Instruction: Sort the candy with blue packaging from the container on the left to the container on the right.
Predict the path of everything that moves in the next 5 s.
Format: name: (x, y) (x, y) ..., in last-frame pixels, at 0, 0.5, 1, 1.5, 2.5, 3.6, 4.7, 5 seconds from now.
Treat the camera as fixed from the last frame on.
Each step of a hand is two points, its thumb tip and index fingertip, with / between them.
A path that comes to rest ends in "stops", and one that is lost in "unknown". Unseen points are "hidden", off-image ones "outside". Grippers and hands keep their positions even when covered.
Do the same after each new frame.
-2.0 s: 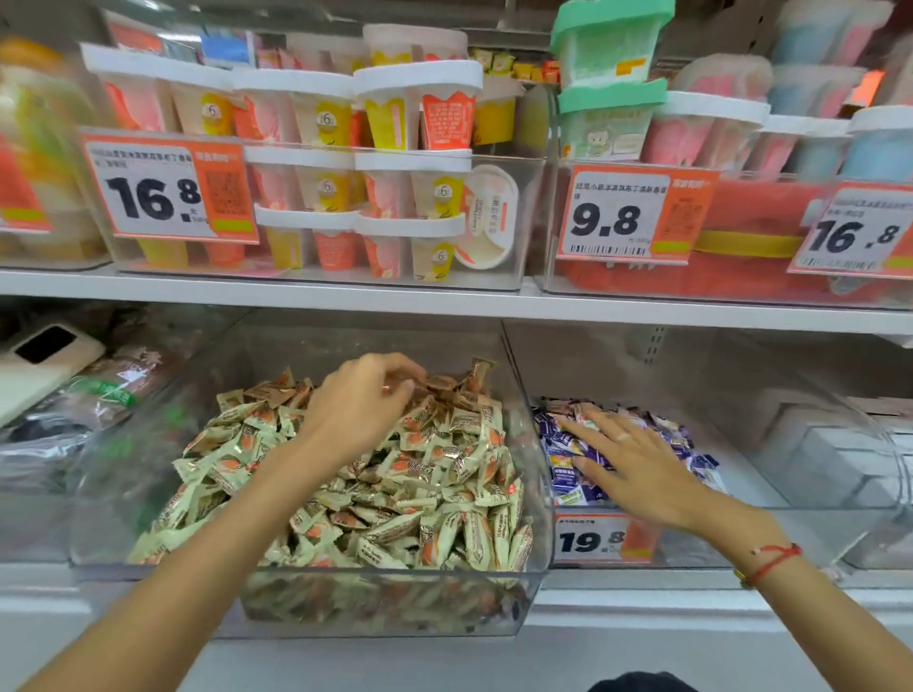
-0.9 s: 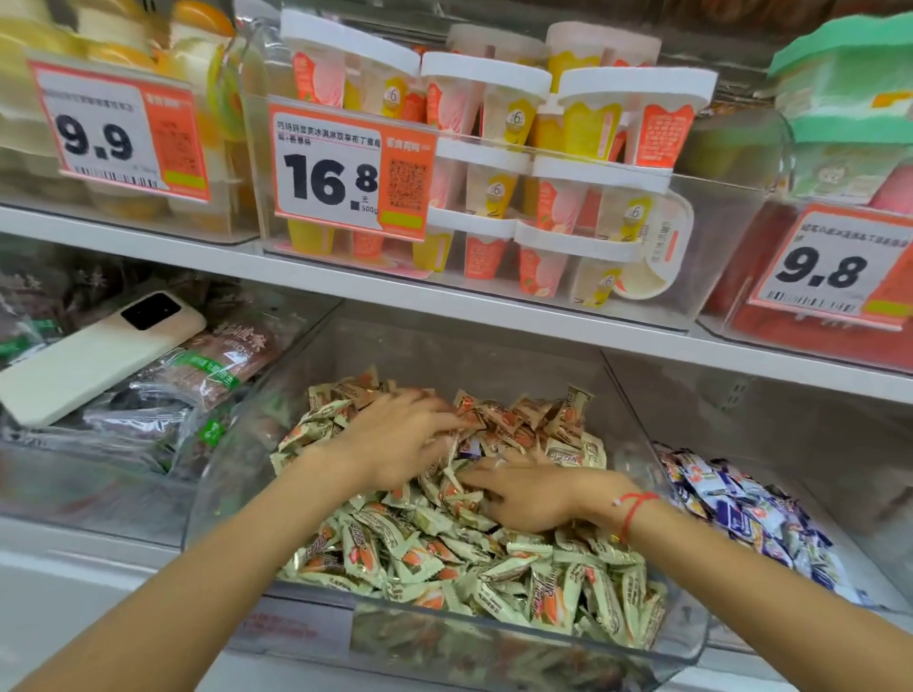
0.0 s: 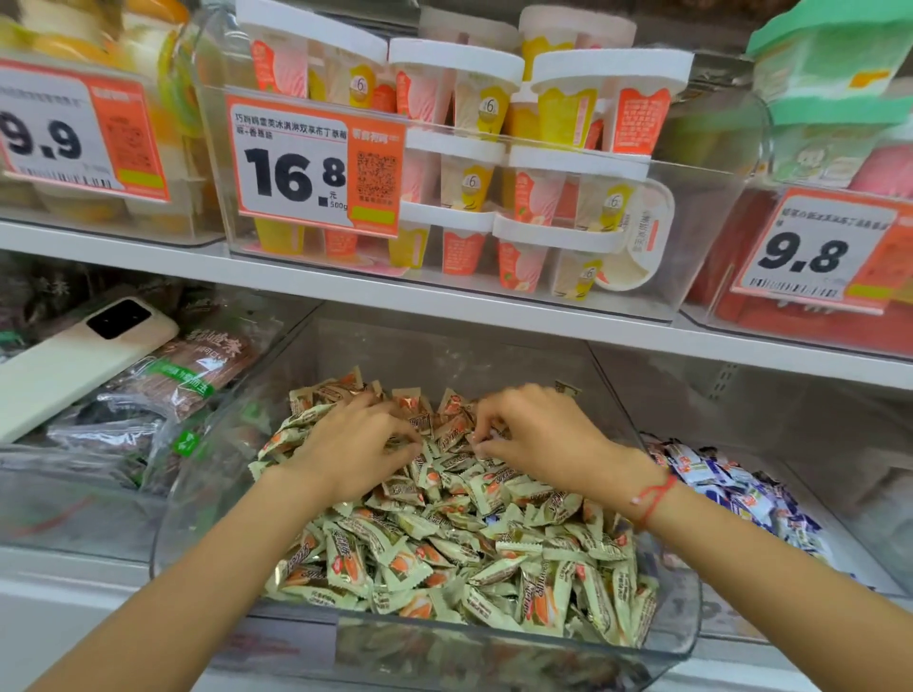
blue-wrapped candy: hidden hidden hidden hidden hidden hidden (490, 532) (486, 477)
left hand: (427, 440)/(428, 435) (452, 425)/(448, 405) (502, 507)/(518, 456) (492, 436)/(506, 408) (621, 574)/(605, 484) (430, 495)/(435, 471) (429, 453)/(431, 410) (482, 498)/(484, 458)
right hand: (470, 444)/(475, 442) (574, 421)/(539, 407) (576, 420)/(542, 420) (578, 418)/(542, 420) (686, 471)/(666, 448) (505, 523)/(474, 483) (493, 534)/(498, 510) (498, 488)/(505, 490)

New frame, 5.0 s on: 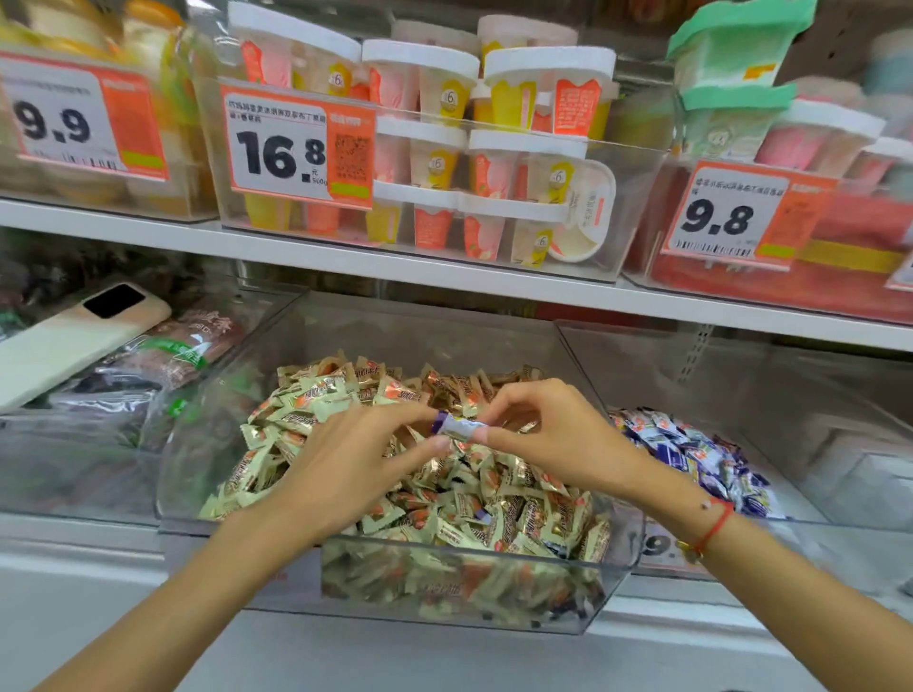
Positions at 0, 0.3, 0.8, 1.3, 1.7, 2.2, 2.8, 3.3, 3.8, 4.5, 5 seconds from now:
blue-wrapped candy: (456, 425) (435, 434) (410, 419) (391, 410) (422, 434) (400, 439) (385, 425) (391, 418) (679, 433) hidden hidden
blue-wrapped candy: hidden hidden hidden (443, 467) (456, 455) (459, 480) (458, 468) (544, 409) (709, 434) hidden hidden
blue-wrapped candy: hidden hidden hidden (457, 514) (457, 514) (457, 514) (454, 484) (509, 421) hidden hidden hidden
left hand: (452, 438)/(455, 412) (463, 446)/(453, 440) (431, 421)/(412, 427) (413, 406)/(402, 400) (443, 437)/(456, 428) (418, 431)/(424, 425) (406, 420)/(412, 402) (411, 417)/(420, 402) (667, 422)/(685, 387) (491, 528)/(514, 508) (485, 476)/(487, 464)
right hand: (467, 434)/(474, 436) (457, 442)/(453, 436) (463, 540)/(439, 511) (479, 405)/(451, 396) (443, 474)/(449, 456) (466, 522)/(432, 485) (456, 485)/(449, 468) (528, 428)/(517, 392) (701, 452)/(675, 405) (550, 493)/(538, 463) (561, 469)/(546, 463)

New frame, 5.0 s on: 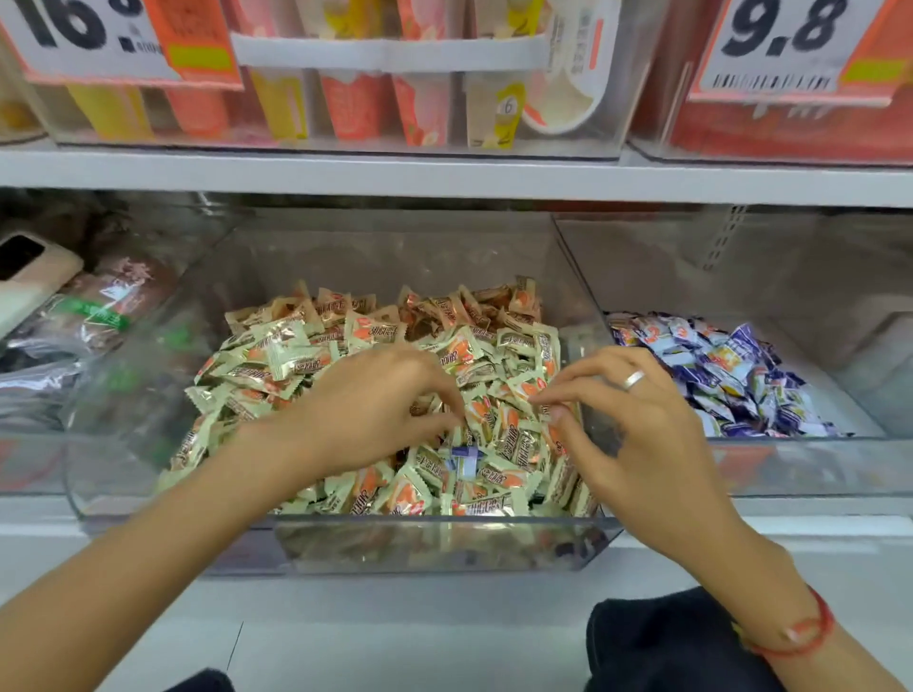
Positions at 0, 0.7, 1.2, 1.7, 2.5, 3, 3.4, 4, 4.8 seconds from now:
blue-wrapped candy: (464, 459) (517, 357) (695, 322) hidden hidden hidden hidden hidden hidden
blue-wrapped candy: hidden hidden hidden hidden (525, 444) (640, 376) (693, 363) (683, 378) (537, 359)
left hand: (468, 420)/(472, 403) (517, 363)/(521, 331) (561, 444)/(580, 407) (516, 455)/(536, 422) (546, 449)/(548, 433) (558, 473)/(559, 456) (465, 380)/(467, 368) (490, 463)/(528, 452) (366, 351)/(363, 307)
right hand: (554, 409)/(536, 402) (519, 389)/(511, 336) (720, 339)/(714, 322) (577, 417)/(560, 385) (587, 412)/(565, 383) (617, 375)/(624, 371) (672, 360)/(683, 348) (669, 377)/(662, 366) (520, 365)/(490, 345)

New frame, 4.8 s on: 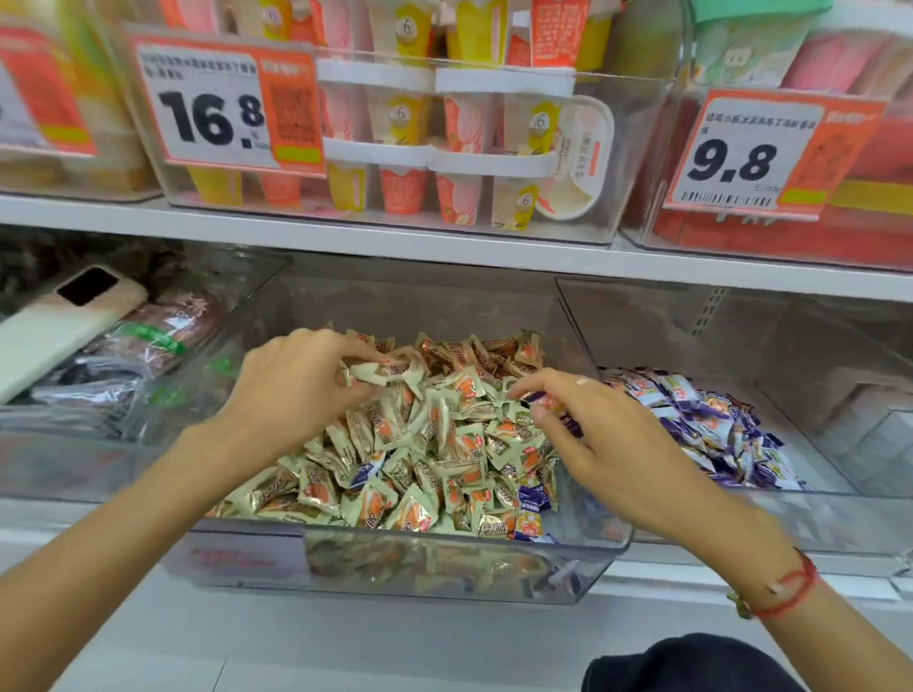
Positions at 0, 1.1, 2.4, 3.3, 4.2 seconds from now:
blue-wrapped candy: (539, 401) (550, 352) hidden hidden hidden
blue-wrapped candy: (367, 472) (501, 387) hidden hidden hidden
blue-wrapped candy: (532, 495) (532, 495) (517, 456) (712, 376) hidden
blue-wrapped candy: hidden hidden (548, 541) (548, 542) (544, 385)
left hand: (389, 386)/(389, 347) (496, 384)/(497, 368) (523, 465)/(521, 450) (566, 570)/(585, 547) (551, 398)/(565, 361)
right hand: (525, 405)/(500, 387) (518, 361)/(529, 391) (624, 376)/(614, 368) (684, 359)/(659, 371) (676, 372)/(663, 352)

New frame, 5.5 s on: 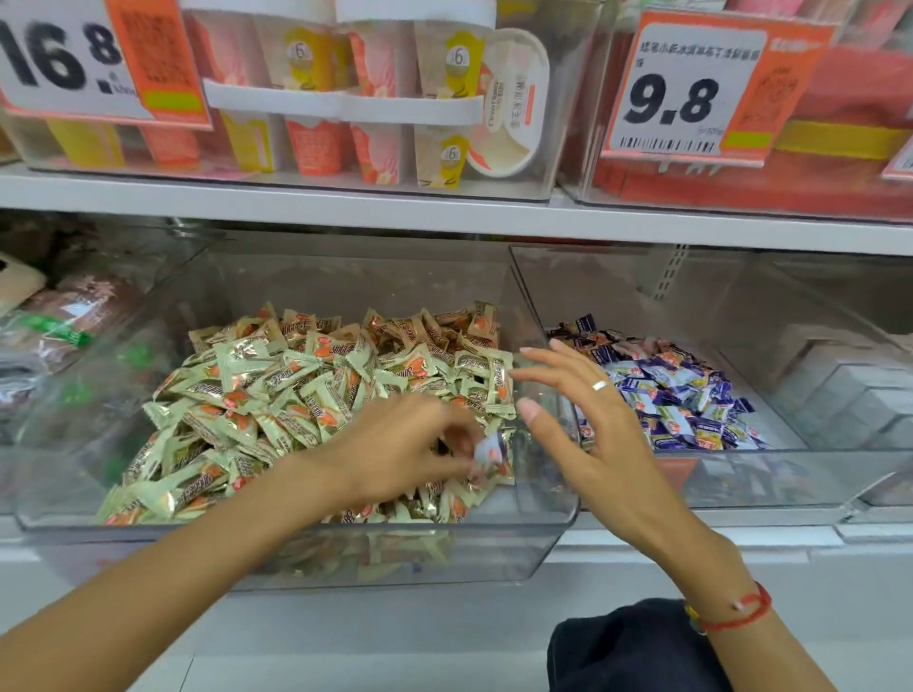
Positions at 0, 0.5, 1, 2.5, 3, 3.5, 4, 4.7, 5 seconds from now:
blue-wrapped candy: (492, 451) (616, 360) hidden hidden hidden hidden hidden hidden hidden
blue-wrapped candy: hidden hidden hidden (399, 460) (303, 387) (289, 386) (291, 388) (285, 378) (299, 389)
blue-wrapped candy: hidden hidden hidden hidden hidden hidden (390, 504) (397, 380) (399, 459)
left hand: (494, 472)/(488, 455) (461, 483)/(480, 454) (355, 456)/(366, 455) (329, 451)/(332, 415) (308, 396)/(317, 365) (299, 392)/(302, 368) (304, 398)/(295, 370) (300, 387)/(286, 364) (305, 403)/(313, 365)
right hand: (524, 403)/(502, 378) (627, 336)/(621, 339) (513, 377)/(497, 358) (405, 446)/(366, 442) (357, 477)/(350, 443) (439, 405)/(421, 384) (384, 548)/(420, 482) (355, 360)/(361, 374) (374, 479)/(358, 446)

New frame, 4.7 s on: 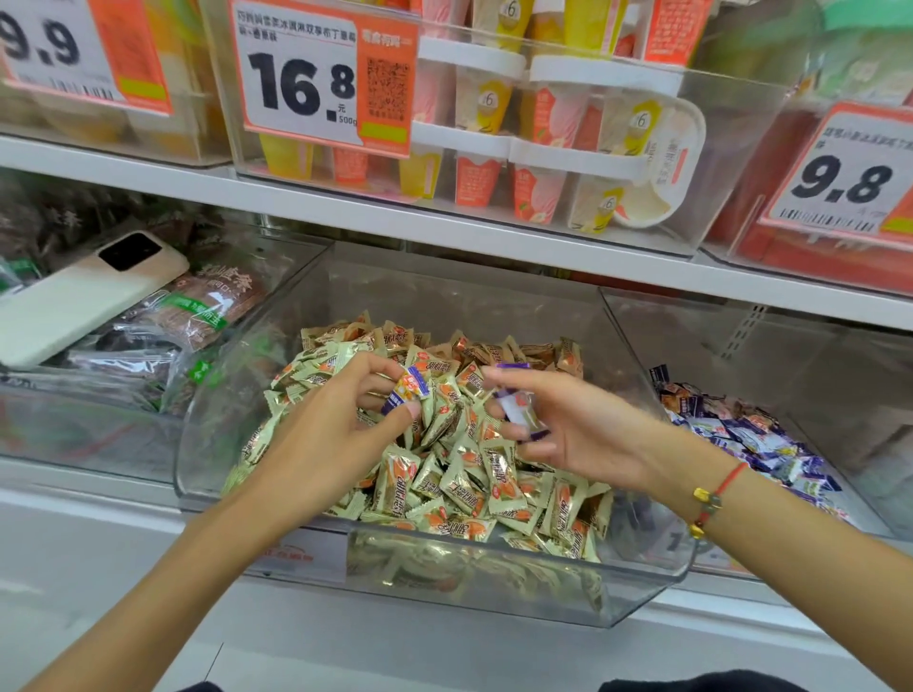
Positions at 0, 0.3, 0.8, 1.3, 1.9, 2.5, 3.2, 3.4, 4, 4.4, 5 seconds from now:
blue-wrapped candy: (408, 388) (424, 401) (417, 440) (411, 428) (598, 376) (531, 398) hidden hidden hidden hidden hidden
blue-wrapped candy: (516, 407) (487, 483) (528, 448) (498, 448) (760, 417) (768, 400) hidden hidden hidden hidden hidden
blue-wrapped candy: hidden hidden (469, 500) (474, 472) (709, 419) (729, 372) hidden hidden hidden hidden hidden
pale green wrapped candy: hidden hidden hidden hidden (657, 426) (576, 414) hidden hidden hidden hidden hidden
left hand: (422, 399)/(409, 375) (432, 416)/(436, 380) (428, 442)/(433, 407) (424, 431)/(428, 398) (609, 383)/(611, 365) (596, 428)/(566, 413) (681, 363)/(707, 324) (529, 376)/(542, 347) (406, 419)/(423, 369) (464, 438)/(456, 391) (429, 403)/(432, 379)
right hand: (480, 381)/(480, 395) (464, 498)/(445, 463) (497, 462)/(465, 460) (469, 469)/(458, 460) (709, 403)/(716, 427) (731, 362)/(692, 357) (716, 447)/(707, 390) (658, 445)/(653, 400) (474, 460)/(426, 414) (523, 459)/(476, 433) (457, 440)/(468, 449)

